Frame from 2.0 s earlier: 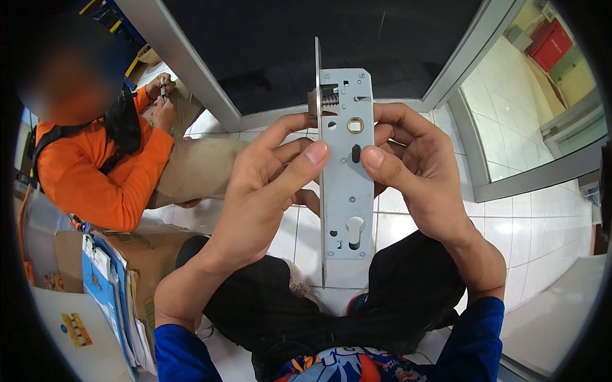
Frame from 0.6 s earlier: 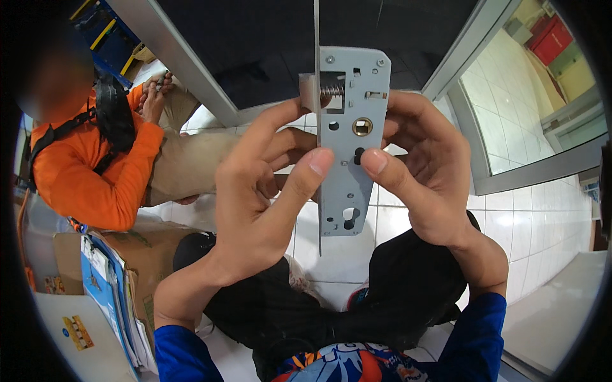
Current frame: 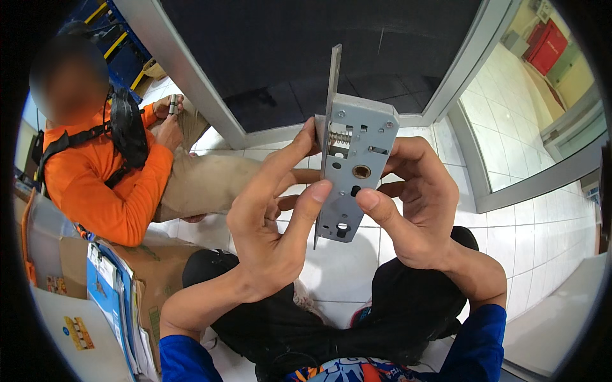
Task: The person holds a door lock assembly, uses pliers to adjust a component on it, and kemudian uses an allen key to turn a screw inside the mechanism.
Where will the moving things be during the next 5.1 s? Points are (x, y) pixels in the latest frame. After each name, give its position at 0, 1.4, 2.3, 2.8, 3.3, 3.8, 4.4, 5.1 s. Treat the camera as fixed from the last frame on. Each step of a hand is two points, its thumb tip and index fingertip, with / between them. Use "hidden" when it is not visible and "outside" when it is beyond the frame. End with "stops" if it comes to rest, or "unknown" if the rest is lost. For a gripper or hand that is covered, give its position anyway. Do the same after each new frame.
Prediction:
silver mortise lock body: (350, 170) (347, 185) (352, 196) (340, 194) (346, 207) (346, 204) (344, 204) (348, 186)
left hand: (321, 191)/(304, 127) (299, 147)/(330, 136) (307, 177)/(334, 119) (305, 182)/(297, 107) (308, 197)/(287, 105) (316, 200)/(287, 135) (315, 182)/(292, 124) (287, 163)/(285, 126)
right hand: (359, 199)/(369, 149) (364, 195)/(363, 149) (375, 187)/(352, 159) (375, 170)/(311, 162) (358, 217)/(305, 179) (352, 217)/(319, 184) (350, 209)/(316, 178) (391, 181)/(330, 158)

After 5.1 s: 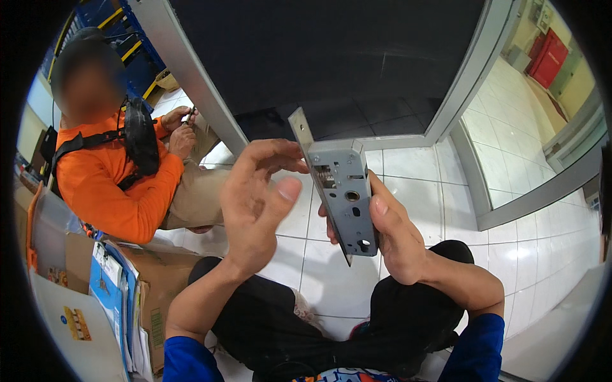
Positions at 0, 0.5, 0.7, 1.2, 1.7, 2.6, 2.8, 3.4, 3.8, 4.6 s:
silver mortise lock body: (344, 201) (329, 194) (326, 194) (334, 209) (337, 203) (349, 189) (348, 189) (357, 191) (353, 192) (358, 184)
left hand: (291, 178)/(291, 146) (328, 214)/(295, 141) (328, 220)/(297, 142) (301, 214)/(289, 153) (290, 207)/(294, 146) (308, 192)/(304, 146) (308, 190)/(304, 146) (323, 202)/(312, 155) (339, 210)/(332, 169) (354, 227)/(345, 181)
right hand: (381, 196)/(330, 176) (331, 234)/(328, 164) (327, 242)/(329, 168) (331, 247)/(338, 184) (328, 242)/(343, 180) (340, 212)/(352, 151) (340, 215)/(355, 153) (341, 219)/(355, 162) (337, 217)/(364, 152) (341, 223)/(367, 157)

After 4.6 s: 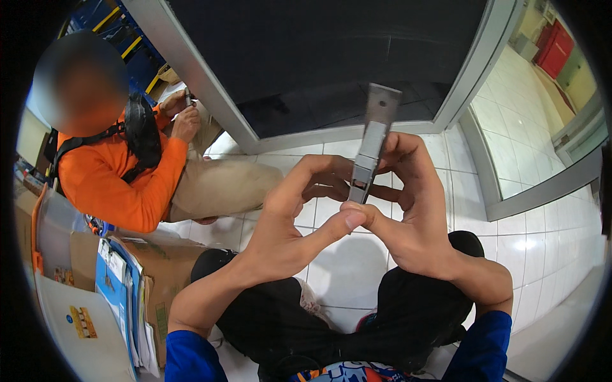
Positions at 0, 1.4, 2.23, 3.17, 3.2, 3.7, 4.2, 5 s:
silver mortise lock body: (364, 172) (362, 172) (351, 181) (332, 203) (333, 203) (344, 202) (344, 199) (348, 194)
left hand: (360, 218)/(350, 168) (358, 219)/(346, 176) (352, 211)/(341, 168) (310, 168)/(330, 165) (311, 169)/(332, 166) (323, 165)/(345, 169) (328, 164)/(344, 180) (333, 167)/(345, 167)
right hand: (347, 214)/(374, 142) (343, 214)/(367, 144) (343, 217)/(364, 154) (376, 160)/(349, 175) (377, 160)/(350, 178) (383, 167)/(365, 176) (382, 159)/(371, 170) (380, 157)/(366, 157)

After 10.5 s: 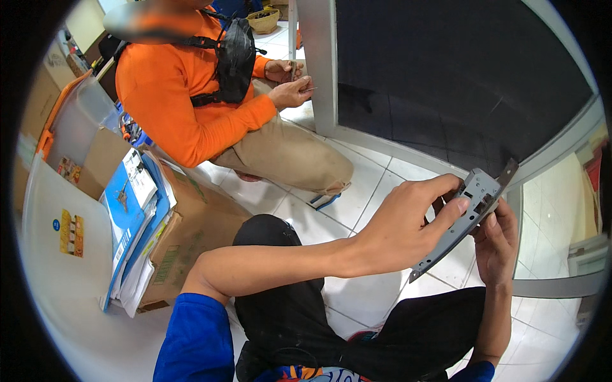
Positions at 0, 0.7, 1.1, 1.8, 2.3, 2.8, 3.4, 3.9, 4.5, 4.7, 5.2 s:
silver mortise lock body: (461, 222) (525, 200) (559, 263) (557, 220) (561, 221) (561, 253) (361, 199) (321, 206) (315, 215) (324, 224) (393, 264)
small thin allen key: hidden hidden hidden hidden (333, 143) hidden hidden (461, 290) (427, 287) (423, 292) (461, 290)
left hand: (466, 204)/(460, 201) (502, 211)/(496, 208) (537, 280)/(539, 255) (543, 235)/(544, 213) (560, 238)/(552, 219) (546, 263)/(543, 244) (351, 148)/(376, 133) (274, 175)/(306, 126) (288, 196)/(320, 146) (302, 198)/(335, 147) (395, 224)/(405, 216)
right hand: (492, 215)/(475, 195) (535, 212)/(515, 186) (402, 157)/(400, 162) (362, 143)/(365, 142) (338, 134)/(338, 129) (367, 121)/(367, 121) (454, 172)/(442, 180) (471, 302)/(456, 276) (427, 295)/(435, 278) (424, 300)/(433, 283) (465, 298)/(457, 280)

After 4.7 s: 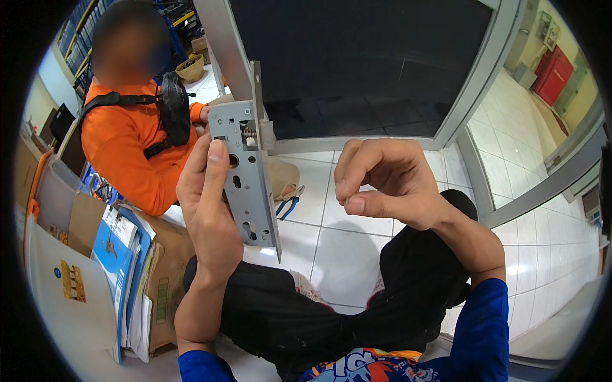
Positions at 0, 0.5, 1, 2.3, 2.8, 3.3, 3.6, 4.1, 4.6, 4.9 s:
silver mortise lock body: (245, 176) (315, 197) (322, 203) (326, 208) (313, 202) (298, 204) (291, 201) (291, 202) (283, 194) (281, 196)
small thin allen key: (342, 202) (373, 187) (377, 189) hidden hidden (335, 170) hidden hidden hidden hidden
left hand: (220, 156)/(238, 127) (294, 160)/(312, 161) (306, 166)/(323, 169) (313, 172)/(331, 172) (300, 166)/(321, 169) (273, 163)/(295, 160) (266, 162)/(291, 152) (285, 165)/(297, 154) (318, 189)/(292, 157) (312, 185)/(291, 162)
right hand: (348, 210)/(345, 192) (381, 192)/(362, 179) (389, 189)/(373, 183) (395, 137)/(383, 123) (366, 158)/(358, 147) (354, 183)/(340, 169) (350, 189)/(317, 173) (342, 189)/(301, 161) (332, 203)/(293, 160) (332, 207)/(296, 179)

